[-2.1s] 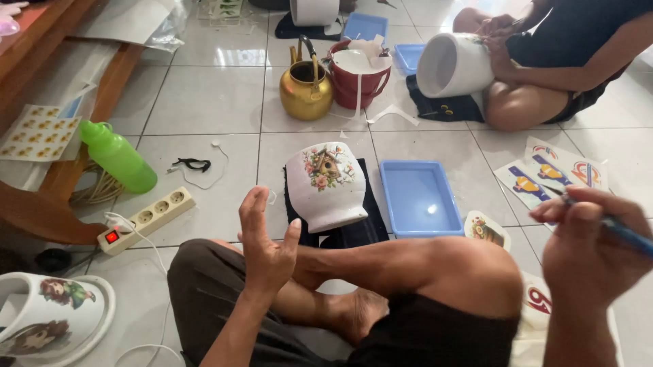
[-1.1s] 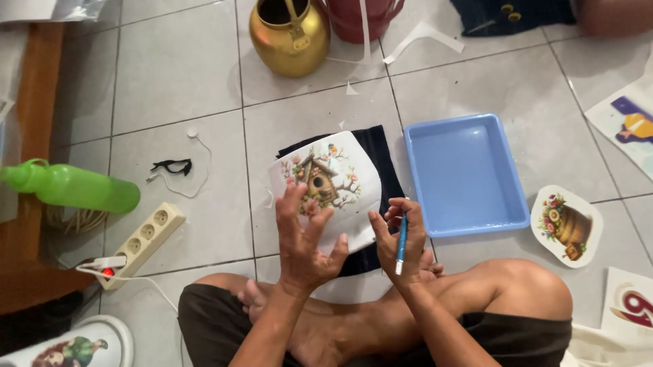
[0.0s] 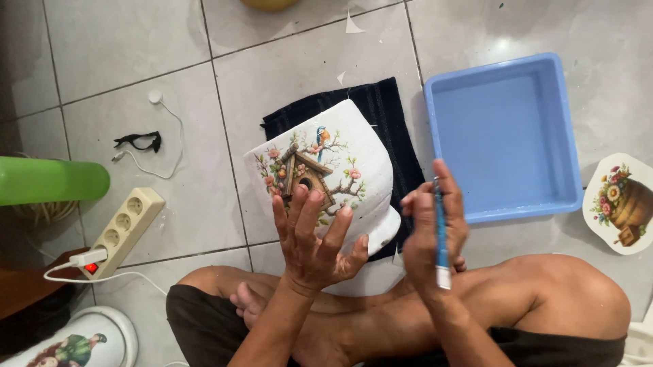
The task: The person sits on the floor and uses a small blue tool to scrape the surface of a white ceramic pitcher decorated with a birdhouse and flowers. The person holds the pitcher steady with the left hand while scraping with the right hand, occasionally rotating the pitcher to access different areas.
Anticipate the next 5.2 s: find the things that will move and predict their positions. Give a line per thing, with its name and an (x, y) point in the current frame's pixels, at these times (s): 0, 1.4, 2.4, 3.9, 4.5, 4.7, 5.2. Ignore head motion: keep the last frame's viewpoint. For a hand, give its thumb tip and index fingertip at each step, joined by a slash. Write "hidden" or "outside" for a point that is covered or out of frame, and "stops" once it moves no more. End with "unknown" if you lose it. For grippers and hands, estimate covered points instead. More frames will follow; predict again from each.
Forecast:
blue craft knife: (440, 226) (433, 178) (430, 178) (474, 191) (415, 231) stops
left hand: (366, 237)/(352, 207) (364, 232)/(355, 207) (361, 231)/(353, 207) (355, 231)/(352, 207) (360, 232)/(353, 209) stops
right hand: (423, 195)/(435, 165) (376, 184)/(375, 190) (372, 184)/(375, 193) (422, 180)/(419, 174) (374, 208)/(373, 208) stops

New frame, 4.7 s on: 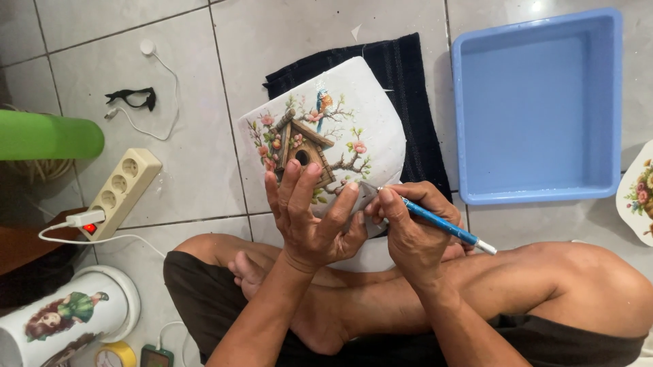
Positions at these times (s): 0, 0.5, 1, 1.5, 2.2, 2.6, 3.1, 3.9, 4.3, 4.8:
blue craft knife: (428, 216) (428, 215) (430, 214) (429, 226) (435, 217) (432, 221) (433, 214) (442, 190) (445, 187) (458, 174)
left hand: (366, 213)/(360, 187) (367, 211)/(359, 186) (365, 211)/(360, 187) (365, 212)/(360, 187) (366, 217)/(357, 187) (368, 218)/(342, 192) (368, 217)/(341, 192) (370, 210)/(354, 192) (371, 210)/(355, 189) (371, 212)/(355, 185)
right hand: (383, 189)/(383, 188) (379, 189)/(382, 188) (386, 186)/(384, 189) (385, 190)/(384, 197) (389, 190)/(387, 193) (385, 192)/(383, 192) (380, 190)/(382, 189) (381, 183)/(381, 179) (387, 179)/(385, 179) (392, 168)/(389, 174)

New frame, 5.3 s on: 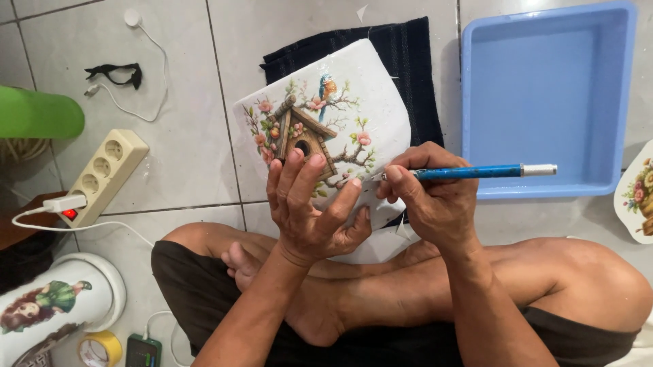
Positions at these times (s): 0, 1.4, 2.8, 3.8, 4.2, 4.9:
white ceramic pitcher with birdhouse design: (324, 128) (322, 146) stops
blue craft knife: (461, 173) (491, 200) (430, 235) (428, 235) stops
right hand: (390, 166)/(387, 172) (419, 178)/(425, 171) (388, 196)/(391, 192) stops

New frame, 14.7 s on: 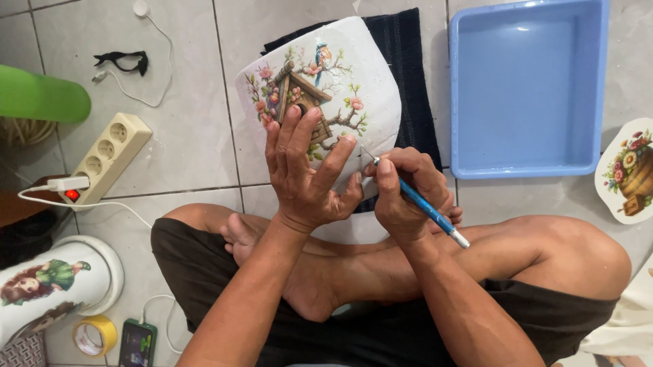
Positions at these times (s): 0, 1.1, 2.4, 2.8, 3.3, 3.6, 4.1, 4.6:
white ceramic pitcher with birdhouse design: (320, 102) (322, 116) (321, 131) (321, 131) (316, 128) (309, 127) (316, 95) (315, 90)
blue craft knife: (414, 197) (486, 259) (467, 239) (464, 237) (435, 237) (408, 221) (406, 193) (405, 186)
left hand: (361, 174)/(355, 137) (368, 185)/(359, 146) (332, 201)/(261, 170) (326, 204)/(256, 173) (342, 209)/(257, 169) (340, 227)/(248, 166) (313, 182)/(251, 139) (316, 165)/(236, 117)
right hand: (389, 156)/(382, 162) (460, 211)/(451, 218) (444, 203)/(441, 194) (439, 203)/(435, 194) (420, 201)/(418, 185) (367, 202)/(390, 187) (369, 170)/(384, 157) (373, 152)/(382, 143)

